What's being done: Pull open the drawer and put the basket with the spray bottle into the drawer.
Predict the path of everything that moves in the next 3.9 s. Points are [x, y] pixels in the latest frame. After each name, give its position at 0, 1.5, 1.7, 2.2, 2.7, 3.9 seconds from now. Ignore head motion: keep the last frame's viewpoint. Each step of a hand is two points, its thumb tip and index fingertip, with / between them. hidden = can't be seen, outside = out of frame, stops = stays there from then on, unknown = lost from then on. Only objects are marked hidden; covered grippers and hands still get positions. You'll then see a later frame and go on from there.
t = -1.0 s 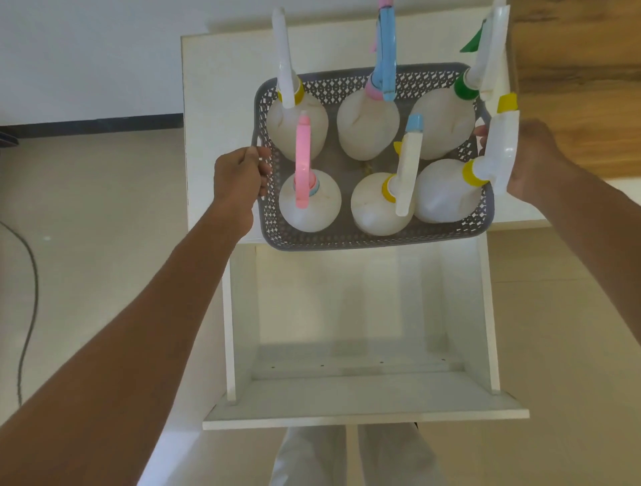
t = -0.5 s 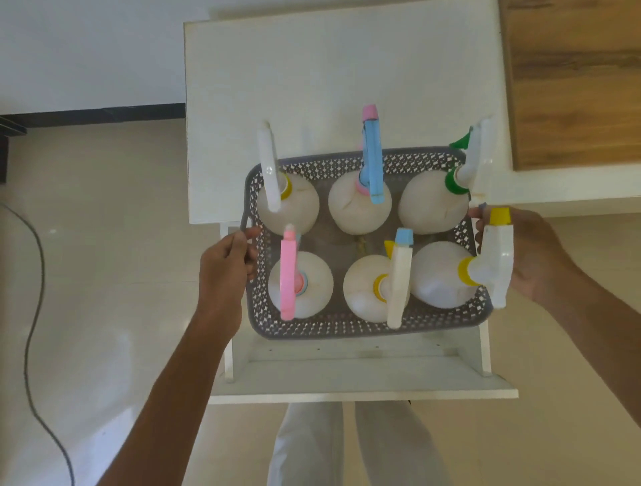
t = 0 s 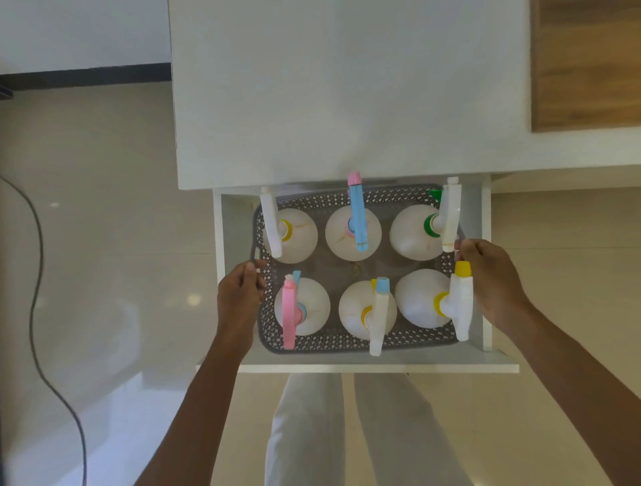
gray basket with six spray bottles: [359, 269] [343, 256] stops
white drawer: [356, 286] [356, 286] [356, 286] [356, 286] [350, 284] [353, 225]
left hand: [248, 265]/[269, 266] [272, 257]/[279, 253] [274, 258]/[279, 253] [287, 318]/[277, 290] [317, 419]/[308, 377] [302, 325]/[303, 282]
right hand: [467, 243]/[451, 252] [417, 249]/[408, 253] [420, 248]/[412, 252] [429, 289]/[431, 279] [376, 401]/[379, 368] [369, 317]/[377, 281]

